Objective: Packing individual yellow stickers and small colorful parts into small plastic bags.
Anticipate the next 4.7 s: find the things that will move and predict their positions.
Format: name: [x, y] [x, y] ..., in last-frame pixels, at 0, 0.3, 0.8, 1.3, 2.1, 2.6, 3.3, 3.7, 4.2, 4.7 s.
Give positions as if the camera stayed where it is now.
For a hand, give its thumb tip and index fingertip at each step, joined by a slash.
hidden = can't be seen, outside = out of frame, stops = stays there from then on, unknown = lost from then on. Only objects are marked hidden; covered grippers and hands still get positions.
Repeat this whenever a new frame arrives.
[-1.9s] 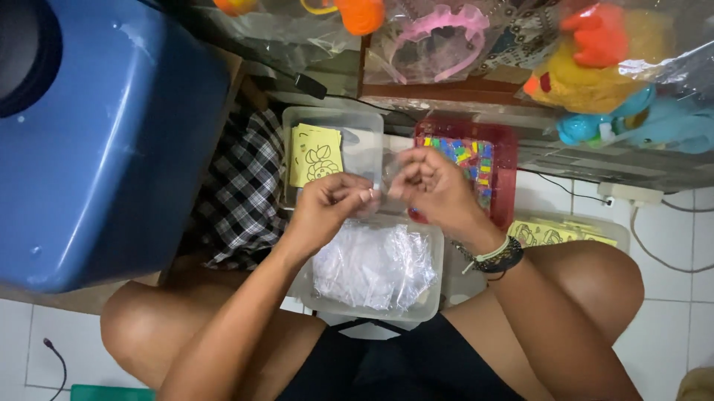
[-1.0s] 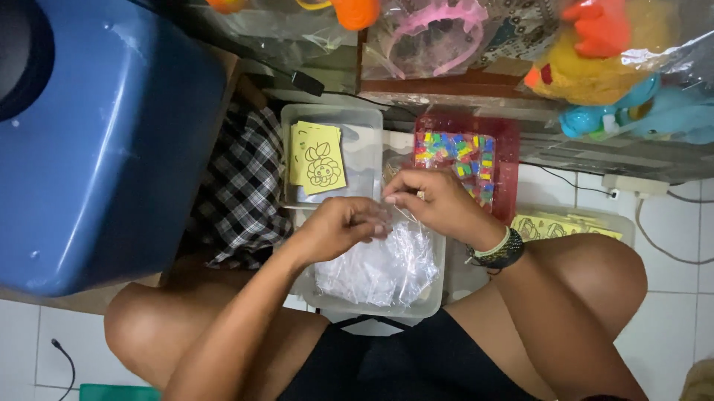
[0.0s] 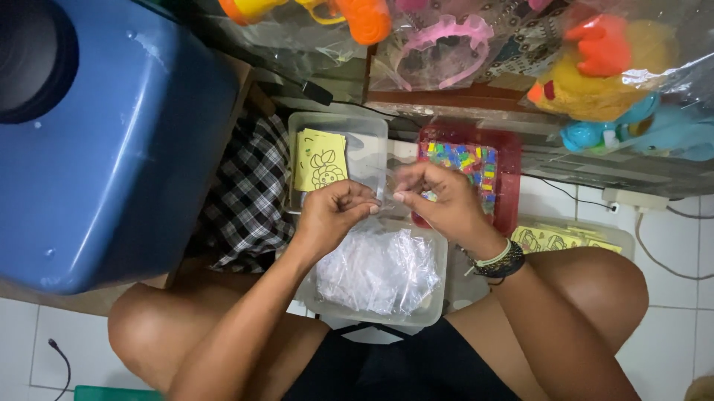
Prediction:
clear small plastic bag: [385, 189] [406, 182] [386, 207] [386, 201] [271, 141] [272, 144] [361, 205] [368, 223] [367, 226] [377, 200]
yellow sticker card with smiling sunflower: [322, 162] [322, 162] [322, 162] [322, 162] [322, 162] [316, 170] [444, 131] [404, 163] [405, 168] [373, 209]
left hand: [371, 212]/[370, 194] [400, 236]/[377, 168] [372, 209]/[388, 195] [373, 210]/[378, 195] [275, 165]/[274, 151] [276, 168]/[274, 148] [351, 204]/[354, 185] [372, 213]/[374, 198] [367, 206]/[374, 195] [370, 207]/[372, 202]
right hand: [398, 197]/[398, 178] [399, 188]/[411, 205] [395, 213]/[390, 179] [398, 210]/[399, 184] [324, 181]/[326, 176] [322, 187]/[331, 189] [474, 127]/[485, 128] [435, 147]/[435, 147] [435, 146]/[428, 147] [387, 188]/[386, 183]

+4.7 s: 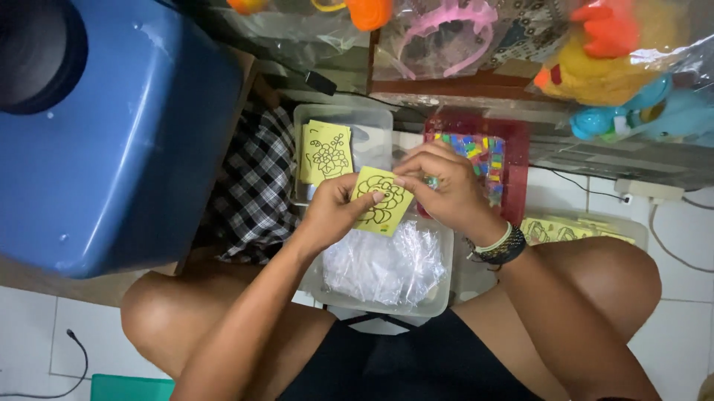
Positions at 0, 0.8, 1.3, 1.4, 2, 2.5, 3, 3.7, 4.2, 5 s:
clear small plastic bag: [386, 192] [366, 182] [355, 170] [356, 171] [364, 176] [367, 178] [382, 190] [389, 194] [379, 190] [383, 180]
yellow sticker card with smiling sunflower: [382, 202] [362, 194] [349, 185] [350, 185] [360, 189] [362, 191] [376, 199] [383, 206] [376, 201] [381, 191]
strip of small colorful parts: hidden hidden hidden hidden [480, 167] [487, 172] [442, 155] [401, 178] [380, 187] [383, 201]
left hand: [379, 199]/[381, 195] [366, 190]/[361, 186] [357, 182]/[350, 184] [357, 183]/[352, 183] [364, 185]/[360, 185] [365, 189]/[362, 184] [373, 201]/[372, 195] [384, 209]/[382, 204] [379, 201]/[379, 192] [381, 204]/[381, 176]
right hand: [396, 180]/[395, 175] [462, 135]/[463, 128] [470, 201]/[470, 186] [471, 195]/[470, 188] [494, 172]/[485, 166] [493, 164]/[494, 165] [458, 164]/[459, 150] [410, 177]/[407, 169] [415, 165]/[424, 121] [408, 169]/[410, 175]

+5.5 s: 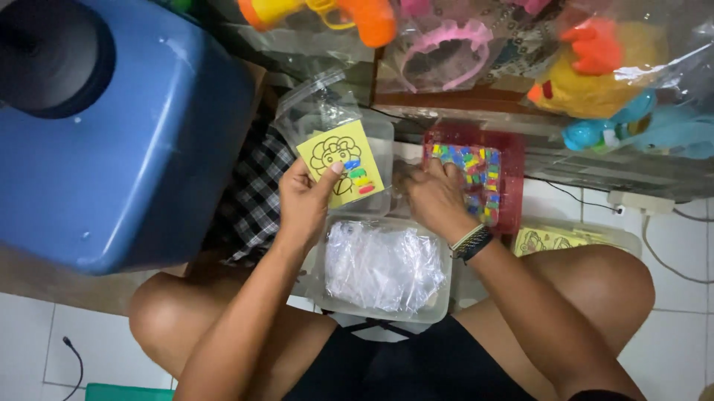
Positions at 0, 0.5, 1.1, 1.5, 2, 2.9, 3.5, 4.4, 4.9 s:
clear small plastic bag: [332, 145] [340, 154] [353, 158] [356, 163] [363, 166] [394, 193] [388, 194] [387, 185] [369, 178]
yellow sticker card with smiling sunflower: [340, 164] [342, 171] [353, 177] [357, 181] [363, 182] [391, 202] [385, 207] [385, 194] [369, 190]
strip of small colorful parts: [359, 176] [359, 184] [367, 190] [371, 193] [374, 194] [392, 210] [388, 218] [391, 208] [378, 201]
thin wooden stick: hidden hidden hidden hidden hidden [414, 171] [388, 191] hidden hidden
left hand: [343, 164]/[334, 167] [346, 169]/[339, 174] [354, 175]/[347, 178] [357, 182]/[352, 182] [361, 183]/[356, 183] [384, 207]/[385, 203] [383, 205]/[383, 201] [376, 186]/[359, 138] [363, 174]/[366, 150]
right hand: [407, 198]/[406, 190] [412, 196]/[407, 193] [407, 202]/[407, 197] [411, 192]/[410, 193] [407, 184]/[410, 181] [421, 167]/[423, 161] [392, 184]/[391, 179] [408, 156]/[406, 167] [398, 177]/[402, 134]

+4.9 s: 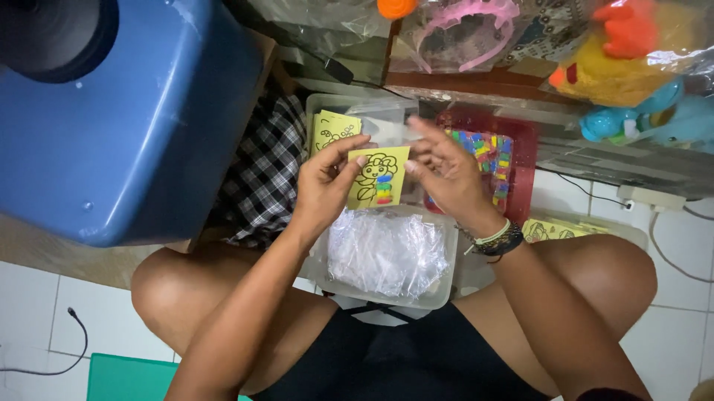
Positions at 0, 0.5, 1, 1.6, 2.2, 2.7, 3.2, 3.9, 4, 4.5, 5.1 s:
clear small plastic bag: [377, 165] [378, 179] [379, 180] [389, 167] [479, 153] [652, 199] [554, 257] [584, 233] hidden hidden hidden
yellow sticker card with smiling sunflower: [376, 177] [378, 181] [379, 180] [389, 167] [479, 153] [652, 199] [554, 257] [584, 233] hidden hidden hidden
strip of small colorful parts: [385, 189] [385, 190] [389, 195] [400, 179] [482, 155] [644, 217] hidden hidden hidden hidden hidden
clear small plastic bag: hidden hidden hidden hidden hidden hidden [361, 229] [363, 234] [368, 232] [367, 191] [370, 142]
left hand: [371, 161]/[375, 135] [365, 167]/[363, 161] [360, 165]/[357, 157] [365, 168]/[356, 164] [351, 234]/[355, 220] [361, 249]/[374, 222] [354, 244]/[362, 222] [357, 239]/[358, 235] [361, 238]/[364, 235] [354, 189]/[358, 185] [351, 162]/[333, 114]
right hand: [407, 165]/[413, 120] [403, 168]/[402, 158] [400, 173]/[405, 167] [409, 162]/[412, 156] [488, 149]/[490, 137] [662, 218]/[669, 219] [562, 264]/[562, 256] [589, 269]/[580, 254] [662, 249]/[610, 249] [378, 204]/[377, 191] [397, 188]/[392, 120]

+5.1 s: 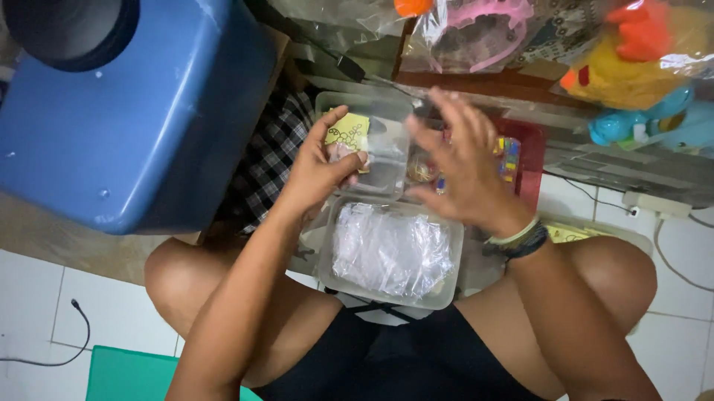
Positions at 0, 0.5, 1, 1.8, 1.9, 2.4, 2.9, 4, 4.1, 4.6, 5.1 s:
clear small plastic bag: [382, 139] [396, 164] [385, 156] [354, 127] [347, 128] [325, 131] [344, 128] [388, 133] [385, 136] [401, 191] [383, 187]
yellow sticker card with flower pot: [348, 136] [348, 136] [348, 136] [348, 136] [348, 136] [374, 135] [409, 134] [424, 176] [406, 194] [412, 203] [413, 174]
left hand: [363, 158]/[345, 111] [383, 170]/[372, 130] [379, 168]/[382, 156] [334, 128]/[327, 118] [331, 129]/[324, 116] [315, 132]/[312, 119] [341, 138]/[337, 127] [350, 147]/[363, 138] [350, 145]/[370, 136] [383, 194]/[383, 138] [378, 185]/[386, 175]
right hand: [408, 185]/[405, 116] [406, 157]/[405, 165] [402, 158]/[415, 142] [373, 171]/[368, 159] [356, 176]/[360, 173] [346, 171]/[349, 169] [431, 144]/[435, 129] [441, 165]/[433, 154] [429, 141]/[406, 170] [411, 184]/[407, 192] [412, 164]/[409, 160]

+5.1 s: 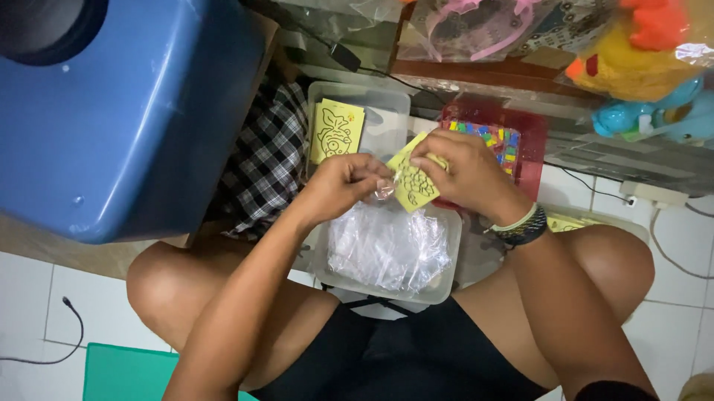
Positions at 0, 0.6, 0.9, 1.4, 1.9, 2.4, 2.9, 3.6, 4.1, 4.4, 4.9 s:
clear small plastic bag: [387, 187] [394, 197] [389, 202] [389, 199] [387, 198] [390, 206] [386, 203] [384, 189] [383, 183] [402, 168] [371, 128]
yellow sticker card with flower pot: [417, 174] [433, 135] [419, 166] [395, 192] [474, 112] [422, 158] [422, 161] [379, 201] [379, 192] [393, 183] [371, 150]
left hand: [381, 185]/[389, 174] [392, 189]/[396, 178] [387, 187]/[390, 174] [387, 192]/[388, 185] [380, 181]/[389, 167] [388, 191]/[395, 182] [385, 186]/[389, 186] [379, 181]/[388, 163] [388, 176]/[386, 147] [384, 188]/[383, 177] [370, 154]/[360, 150]
right hand: [416, 163]/[414, 160] [458, 117]/[466, 115] [431, 144]/[430, 147] [402, 168]/[404, 165] [523, 90]/[541, 88] [457, 134]/[465, 126] [455, 137]/[459, 131] [418, 154]/[416, 140] [406, 172]/[405, 169] [419, 164]/[419, 161] [464, 188]/[467, 162]

